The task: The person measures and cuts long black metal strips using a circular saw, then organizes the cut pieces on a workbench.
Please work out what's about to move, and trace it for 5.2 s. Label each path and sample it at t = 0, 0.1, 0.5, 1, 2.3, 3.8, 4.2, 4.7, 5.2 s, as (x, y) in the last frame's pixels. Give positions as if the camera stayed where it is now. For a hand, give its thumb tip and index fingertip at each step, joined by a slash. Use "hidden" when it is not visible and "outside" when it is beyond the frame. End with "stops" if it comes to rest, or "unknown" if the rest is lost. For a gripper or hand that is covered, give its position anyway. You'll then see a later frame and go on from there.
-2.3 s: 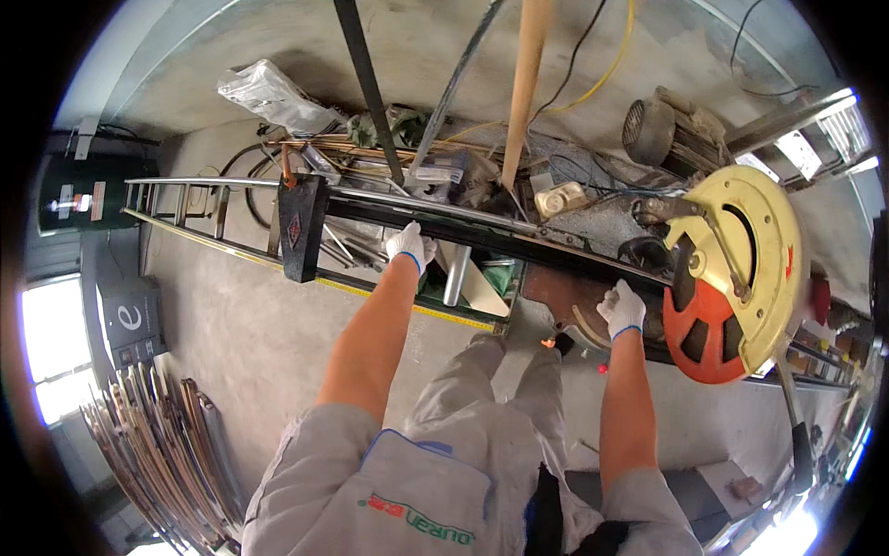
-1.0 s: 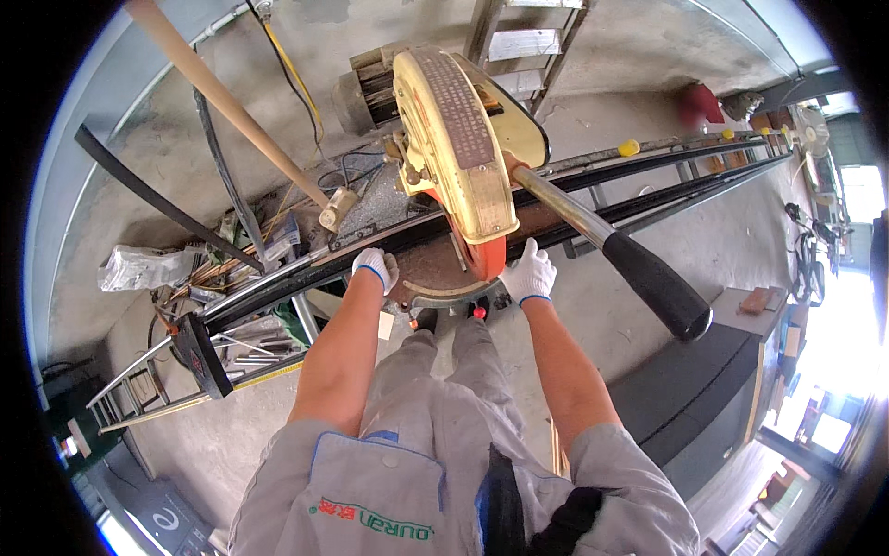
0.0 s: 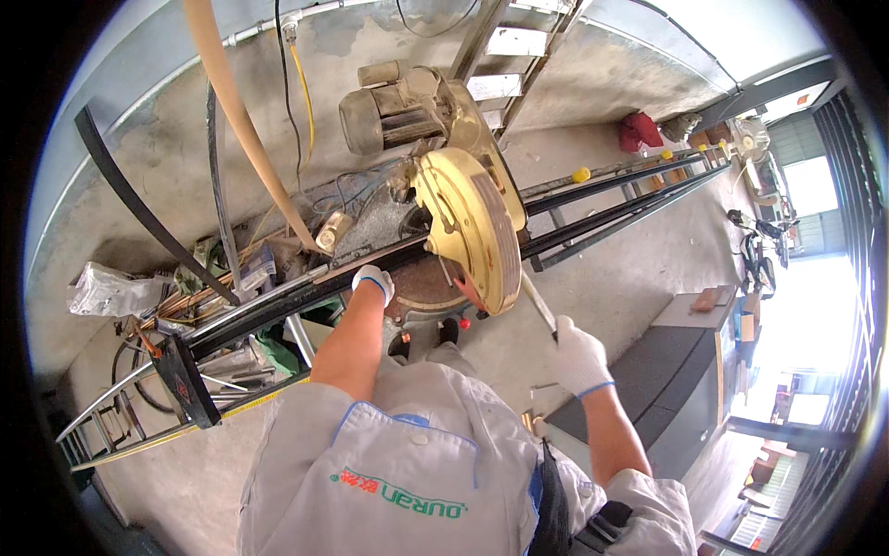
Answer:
yellow circular saw head with handle: (469, 225) (470, 233) (458, 239) (448, 239) (472, 175) stops
long black metal strip: (535, 206) (538, 208) (537, 207) (544, 206) (696, 270) (579, 198) (548, 209) (425, 254) (433, 248)
left hand: (368, 272)/(375, 269) (369, 273)/(376, 269) (368, 271)/(377, 269) (365, 273)/(370, 266) (335, 309)/(336, 310) (421, 241)/(426, 251) (380, 273)/(386, 273) (219, 345)/(222, 343) (376, 279)/(384, 288)
right hand: (553, 343)/(562, 332) (545, 343)/(552, 341) (522, 343)/(532, 343) (513, 343)/(523, 344) (579, 310)/(632, 276) (583, 424)/(576, 422) (561, 418)/(562, 413) (497, 309)/(499, 297) (704, 222)/(691, 187)

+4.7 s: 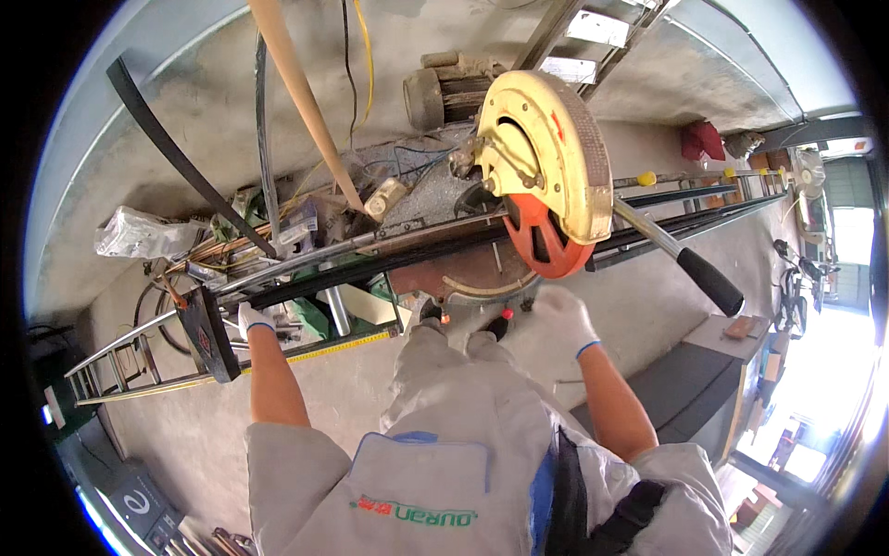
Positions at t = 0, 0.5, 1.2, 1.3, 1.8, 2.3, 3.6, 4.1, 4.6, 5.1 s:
yellow circular saw head with handle: (545, 167) (545, 167) (541, 164) (546, 169) (527, 221) (500, 227) (529, 156) (540, 181) stops
long black metal strip: (479, 236) (487, 229) (480, 226) (484, 229) (460, 230) (574, 203) (663, 203) stops
cut black metal strip: hidden hidden hidden hidden hidden hidden (351, 284) (716, 274) (654, 495) hidden
left hand: (251, 298)/(255, 296) (424, 253)/(431, 263) (429, 242)/(443, 243) (428, 242)/(440, 242) (418, 246)/(427, 241) (396, 247)/(402, 241) (349, 275)/(344, 272) (661, 413)/(686, 397) (499, 356)/(499, 339) (346, 357)/(337, 351)
right hand: (544, 306)/(548, 293) (778, 280)/(772, 236) (675, 265)/(705, 234) (673, 273)/(700, 243) (590, 357)/(603, 350) (553, 342)/(564, 347) (667, 243)/(701, 217) (617, 410)/(623, 408) (634, 467)/(629, 469) (600, 403)/(596, 404)

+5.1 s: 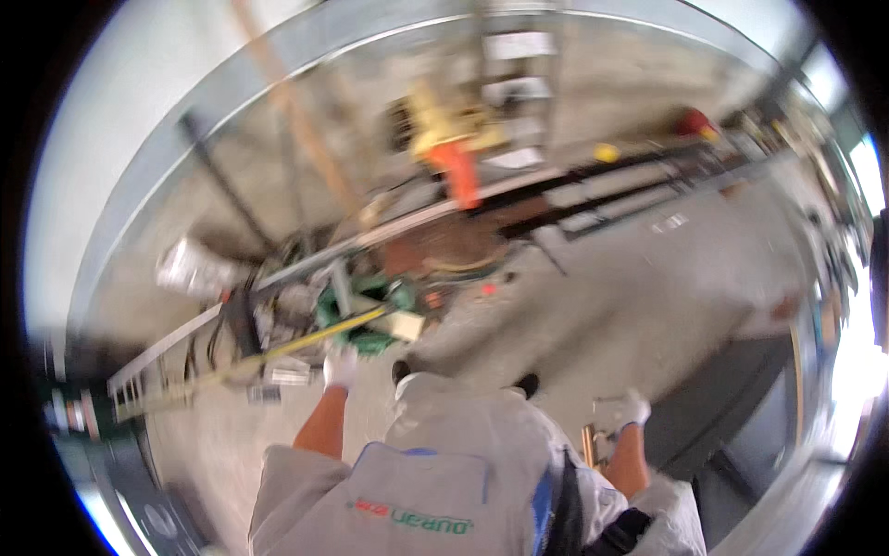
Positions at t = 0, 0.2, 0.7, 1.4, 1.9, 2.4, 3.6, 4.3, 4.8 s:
black stop plate with orange lever: (240, 322) (240, 322) (240, 322) (249, 326) (329, 286) (318, 292) stops
left hand: (352, 348)/(346, 346) (276, 341)/(273, 340) (239, 310)/(233, 299) (232, 293)/(231, 303) (323, 250)/(317, 257) (309, 256)/(303, 264) (309, 255)/(302, 264) (310, 255)/(303, 263) (303, 256)/(298, 255)
right hand: (627, 394)/(624, 397) (479, 385)/(483, 375) (414, 380)/(426, 366) (378, 328)/(377, 321) (350, 307)/(360, 310) (341, 318)/(352, 320) stops

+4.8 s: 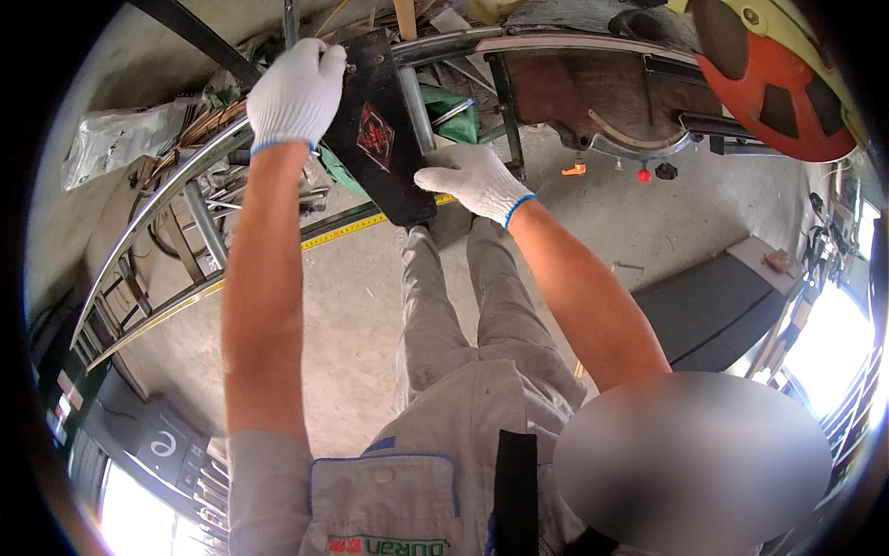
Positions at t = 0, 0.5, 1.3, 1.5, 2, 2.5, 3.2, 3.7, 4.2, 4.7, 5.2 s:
left hand: (336, 47)/(314, 46) (358, 173)/(373, 171) (346, 162)/(331, 157) (294, 117)/(289, 114) (291, 20)/(295, 21) (300, 13)/(298, 19) (313, 7)/(300, 15) (230, 77)/(253, 64) (275, 130)/(283, 124) (327, 101)/(302, 100) (326, 99)/(303, 99)
right hand: (422, 179)/(428, 169) (422, 177)/(429, 164) (422, 178)/(430, 164) (425, 178)/(431, 165) (424, 178)/(430, 167) (425, 181)/(430, 170) (421, 253)/(424, 242) (423, 220)/(414, 235) (423, 221)/(416, 238) (435, 208)/(451, 169) (483, 190)/(497, 158)

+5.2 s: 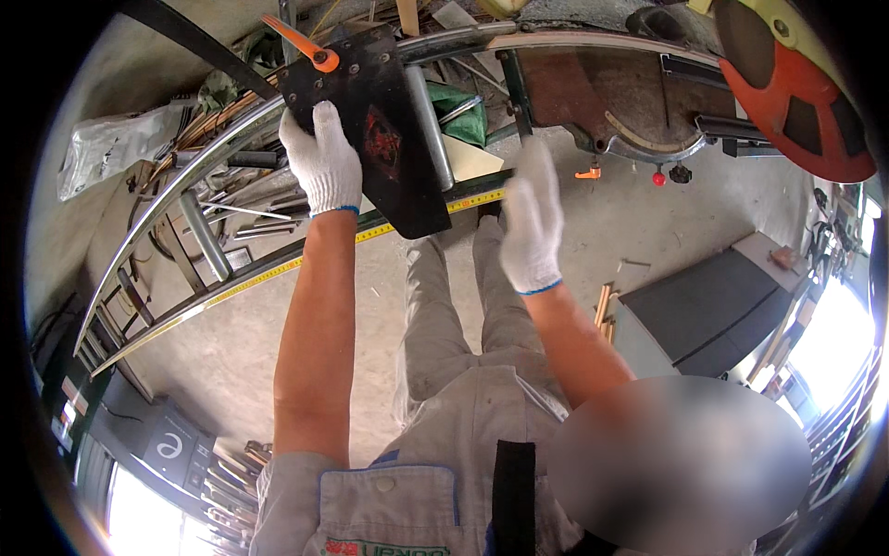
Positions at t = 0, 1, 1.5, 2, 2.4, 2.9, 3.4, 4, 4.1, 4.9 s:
black stop plate with orange lever: (374, 133) (377, 134) (377, 134) (377, 134) (383, 133) (382, 133) (384, 135) (407, 111) stops
long black metal strip: hidden hidden hidden hidden hidden hidden hidden (781, 103) (779, 102) (613, 72)
left hand: (324, 103)/(299, 102) (264, 152)/(277, 138) (255, 163)/(278, 144) (264, 122)/(254, 119) (308, 21)/(312, 33) (307, 12)/(308, 20) (320, 4)/(322, 17) (554, 151)/(550, 147) (556, 142)/(553, 142) (527, 81)/(540, 98)
right hand: (496, 198)/(509, 164) (477, 277)/(474, 273) (470, 273)/(468, 267) (474, 273)/(472, 268) (477, 228)/(521, 175) (450, 257)/(475, 183) (640, 213)/(644, 199) (615, 80)/(605, 93) (616, 80)/(605, 93) (619, 78)/(631, 90)

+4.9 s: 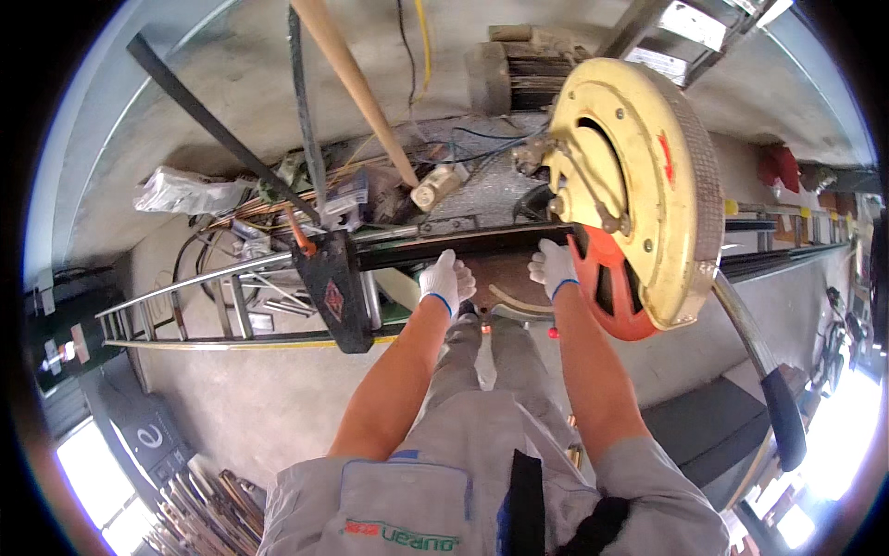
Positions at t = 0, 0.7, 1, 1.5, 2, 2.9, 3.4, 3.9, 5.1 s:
yellow circular saw head with handle: (636, 195) (761, 307) (610, 254) (572, 241) (564, 235) (614, 203) stops
long black metal strip: (535, 236) (678, 227) (691, 229) (692, 224) (709, 238) (709, 238) (709, 238) (709, 238) hidden
short black metal strip: hidden hidden hidden hidden (424, 237) (488, 312) (673, 480) hidden hidden
left hand: (453, 251)/(457, 266) (472, 233)/(482, 232) (478, 236)/(487, 233) (461, 232)/(468, 223) (462, 233)/(469, 229) (519, 319)/(513, 331) (593, 392)/(588, 392) (397, 321)/(389, 318) (335, 228)/(311, 224)
right hand: (538, 241)/(547, 252) (747, 423)/(768, 391) (633, 416)/(647, 411) (592, 376)/(603, 383) (584, 367)/(590, 376) (651, 391)/(723, 365) (653, 470)/(649, 472) (650, 423)/(646, 421) (367, 318)/(383, 315)

